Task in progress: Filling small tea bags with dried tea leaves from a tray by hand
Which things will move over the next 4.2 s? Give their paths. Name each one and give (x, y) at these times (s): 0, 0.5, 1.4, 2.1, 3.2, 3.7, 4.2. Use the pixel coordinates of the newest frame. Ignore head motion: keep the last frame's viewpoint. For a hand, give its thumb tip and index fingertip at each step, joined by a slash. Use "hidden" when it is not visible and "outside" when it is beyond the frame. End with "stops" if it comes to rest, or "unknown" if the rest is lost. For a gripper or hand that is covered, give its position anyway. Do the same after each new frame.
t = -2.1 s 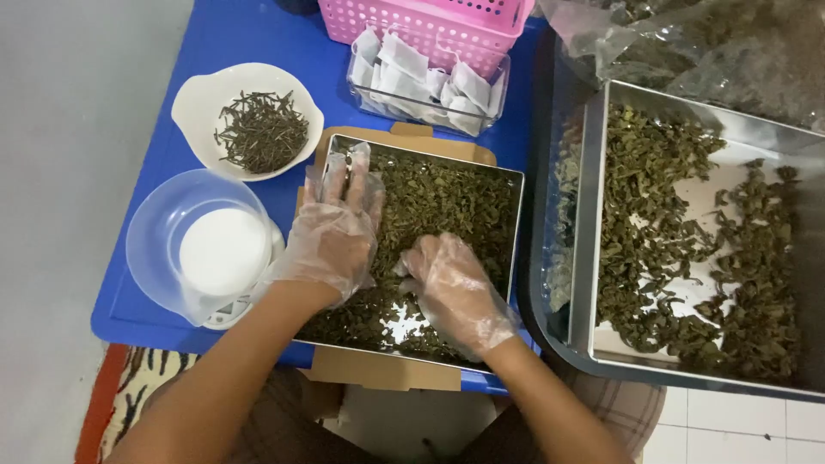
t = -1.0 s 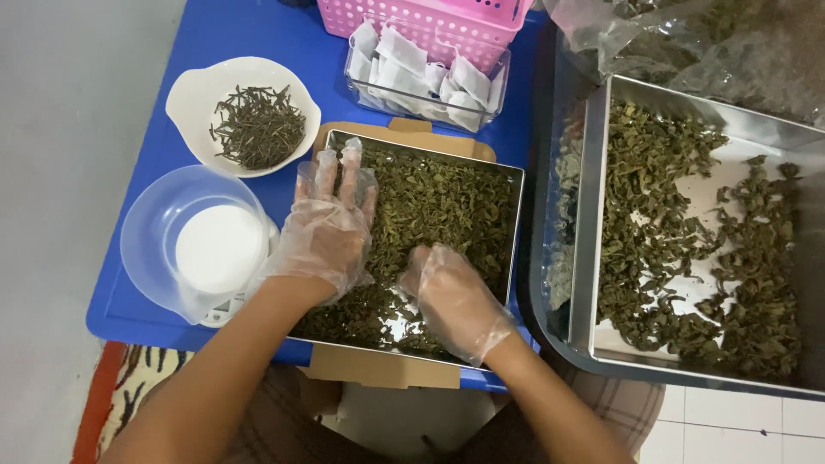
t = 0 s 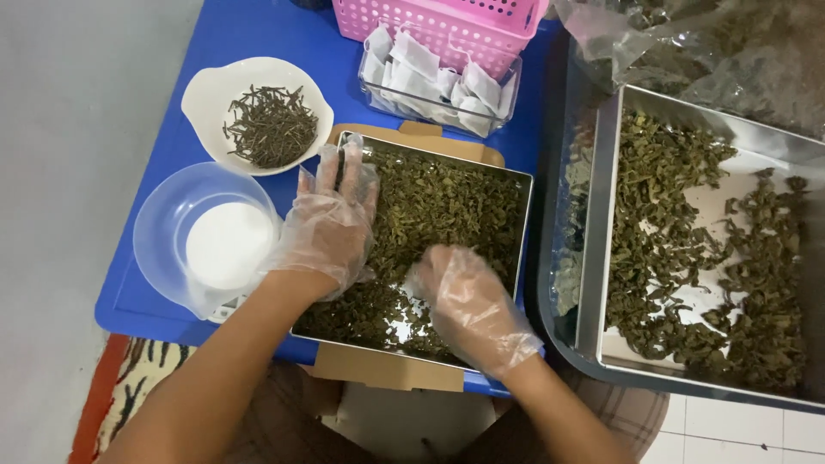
small dried tea stem: hidden hidden (429, 246) (252, 108) hidden hidden hidden
left hand: (361, 250)/(377, 182) (365, 251)/(377, 185) (414, 232)/(403, 230) (255, 112)/(243, 105) (394, 262)/(400, 188) (379, 245)/(386, 175) (371, 229)/(388, 168)
right hand: (421, 291)/(417, 295) (429, 286)/(428, 283) (440, 251)/(433, 252) (447, 255)/(432, 256) (451, 246)/(427, 251) (437, 243)/(417, 250) (452, 263)/(453, 252)

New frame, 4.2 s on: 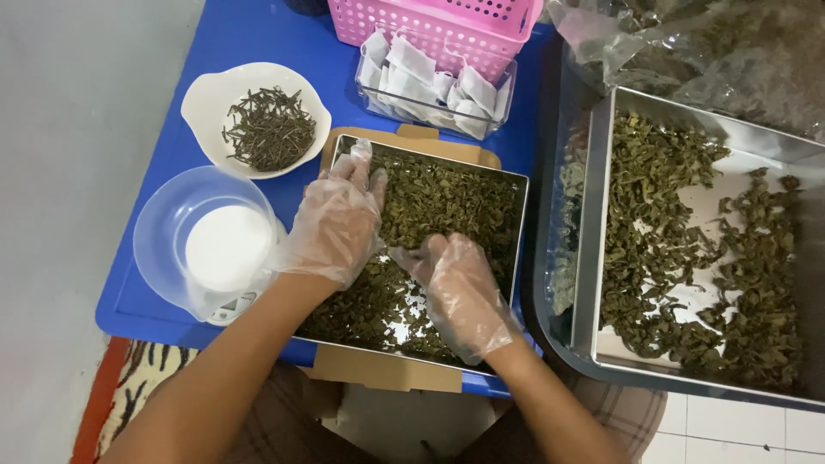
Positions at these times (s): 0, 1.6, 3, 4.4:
left hand: (371, 229)/(388, 168) (357, 203)/(377, 168) (382, 203)/(361, 150) (373, 163)/(378, 149)
right hand: (451, 261)/(451, 251) (446, 240)/(405, 255) (456, 240)/(431, 223) (437, 237)/(430, 237)

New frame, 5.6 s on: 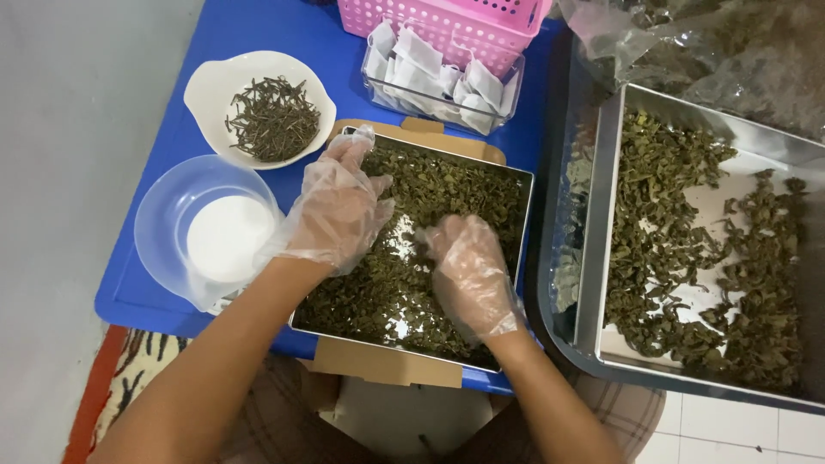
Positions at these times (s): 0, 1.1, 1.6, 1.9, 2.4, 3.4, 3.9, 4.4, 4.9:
left hand: (379, 158)/(368, 139) (367, 160)/(364, 143) (414, 223)/(399, 218) (408, 225)/(399, 219) (401, 218)/(396, 204) (370, 179)/(379, 148) (375, 177)/(384, 149) (361, 169)/(377, 169) (365, 163)/(363, 167)
right hand: (433, 236)/(433, 243) (405, 244)/(398, 258) (407, 253)/(406, 249) (406, 247)/(406, 243) (412, 243)/(415, 236) (420, 269)/(418, 229) (397, 254)/(393, 245) (409, 276)/(402, 260) (412, 258)/(410, 259)

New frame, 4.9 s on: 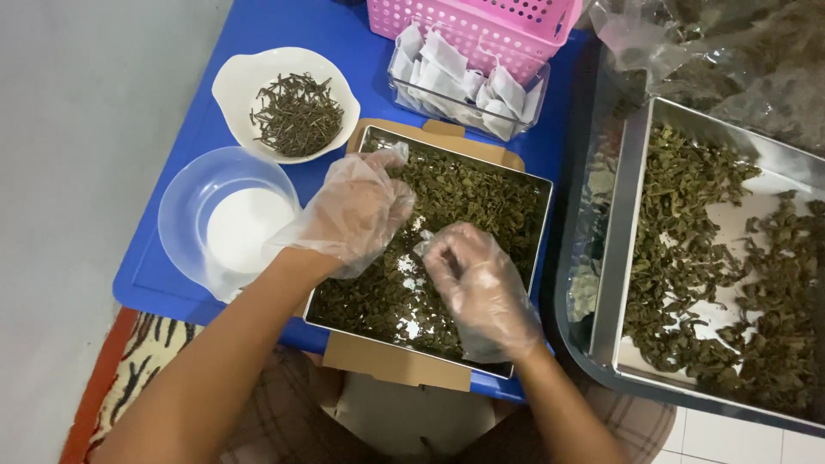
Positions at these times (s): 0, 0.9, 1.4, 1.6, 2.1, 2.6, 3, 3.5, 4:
small dried tea stem: (427, 245) (441, 229) (442, 219) (333, 132) hidden hidden hidden hidden hidden
left hand: (387, 163)/(385, 166) (434, 229)/(425, 224) (439, 233)/(416, 241) (345, 144)/(340, 145) (287, 118)/(291, 90) (353, 124)/(355, 107) (357, 134)/(352, 113) (354, 137)/(356, 121) (363, 141)/(369, 125)
right hand: (430, 259)/(428, 260) (452, 238)/(448, 230) (452, 230)/(450, 221) (447, 232)/(445, 220) (443, 241)/(432, 219) (440, 249)/(433, 247) (447, 270)/(405, 247) (420, 280)/(383, 263) (419, 255)/(418, 242)

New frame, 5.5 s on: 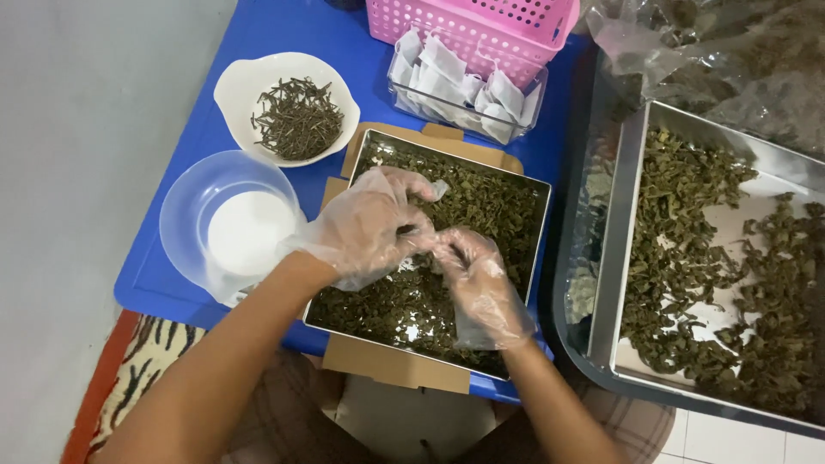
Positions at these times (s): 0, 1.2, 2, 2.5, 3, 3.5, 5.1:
left hand: (410, 174)/(424, 163) (417, 190)/(432, 188) (411, 193)/(435, 195) (426, 199)/(446, 195) (420, 191)/(428, 182) (396, 229)/(424, 176) (356, 123)/(349, 105)
right hand: (431, 252)/(424, 243) (440, 248)/(441, 230) (451, 250)/(447, 223) (441, 243)/(442, 237) (468, 239)/(464, 247) (472, 255)/(461, 261) (410, 274)/(390, 272)

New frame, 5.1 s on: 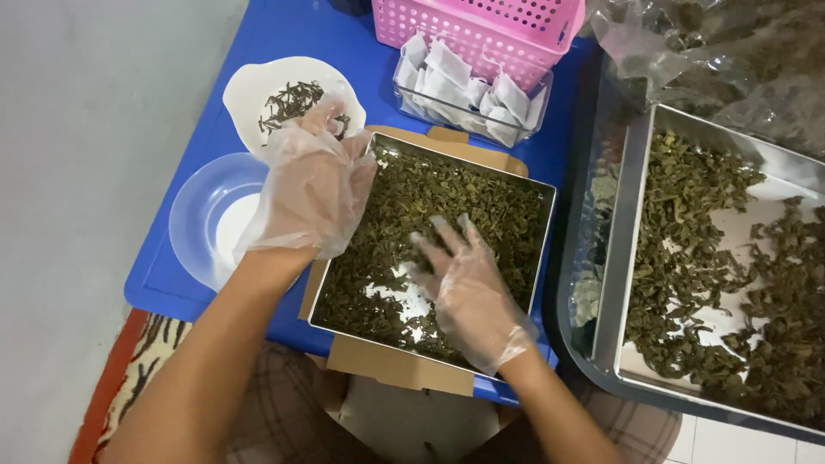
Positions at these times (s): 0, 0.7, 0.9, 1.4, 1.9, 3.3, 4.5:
left hand: (358, 125)/(352, 108) (346, 144)/(365, 133) (346, 150)/(359, 132) (355, 138)/(366, 121) (378, 166)/(376, 127) (432, 233)/(422, 237) (449, 221)/(439, 226)
right hand: (412, 275)/(392, 273) (436, 241)/(430, 219) (453, 266)/(429, 262) (441, 228)/(431, 222) (423, 240)/(426, 252) (442, 253)/(448, 231) (469, 232)/(468, 230)

